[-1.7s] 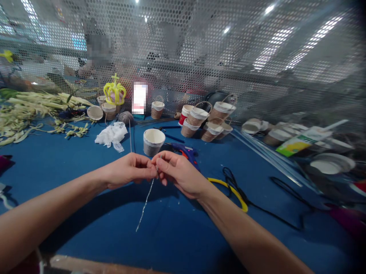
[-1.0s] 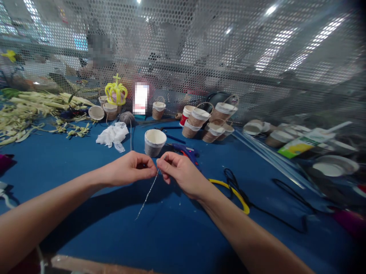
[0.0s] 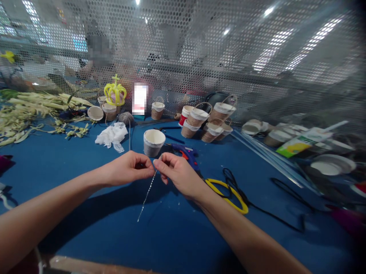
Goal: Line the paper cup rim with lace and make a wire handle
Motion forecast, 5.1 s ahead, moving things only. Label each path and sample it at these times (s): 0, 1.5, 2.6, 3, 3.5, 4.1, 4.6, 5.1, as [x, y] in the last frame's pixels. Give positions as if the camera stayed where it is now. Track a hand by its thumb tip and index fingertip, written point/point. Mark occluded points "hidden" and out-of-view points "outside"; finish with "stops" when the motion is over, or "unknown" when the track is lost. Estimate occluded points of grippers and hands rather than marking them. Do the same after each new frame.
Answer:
right hand: [153, 160]/[161, 169] [153, 160]/[157, 167] [152, 162]/[156, 169] [153, 160]/[159, 168] [152, 161]/[154, 165] [152, 159]/[155, 164] [153, 160]/[158, 168] [151, 163]/[155, 168]

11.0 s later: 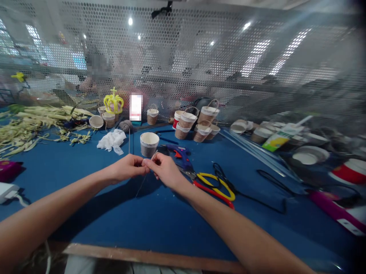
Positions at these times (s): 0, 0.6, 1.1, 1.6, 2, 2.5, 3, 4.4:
thin twisted metal wire: [146, 175] [145, 178] [143, 184] [144, 180] [143, 185] [145, 183] [145, 187] [145, 183]
left hand: [151, 170]/[148, 175] [149, 174]/[144, 180] [150, 174]/[142, 181] [147, 175]/[142, 181] [151, 177]/[143, 183] [146, 179]/[142, 183] [150, 180]/[143, 185] [149, 178]/[143, 182]
right hand: [144, 160]/[152, 166] [146, 165]/[149, 170] [144, 165]/[147, 170] [145, 167]/[150, 173] [146, 165]/[148, 171] [146, 164]/[152, 173] [144, 168]/[148, 173] [146, 165]/[151, 173]

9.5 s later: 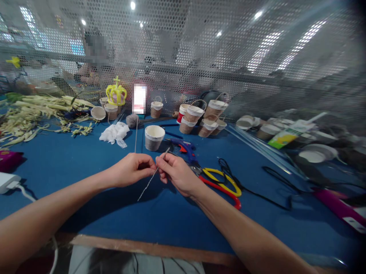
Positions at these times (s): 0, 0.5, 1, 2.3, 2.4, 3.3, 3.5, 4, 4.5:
thin twisted metal wire: [154, 174] [155, 172] [150, 166] [154, 168] stops
left hand: [155, 170]/[152, 174] [157, 171]/[152, 176] [154, 162]/[149, 166] [155, 169]/[150, 174] [154, 168]/[150, 173] [155, 170]/[151, 175] [152, 170]/[148, 174] [155, 167]/[149, 173] [154, 171]/[150, 172]
right hand: [154, 157]/[158, 165] [155, 158]/[156, 165] [160, 151]/[155, 153] [154, 158]/[158, 164] [154, 158]/[158, 164] [153, 158]/[158, 165] stops

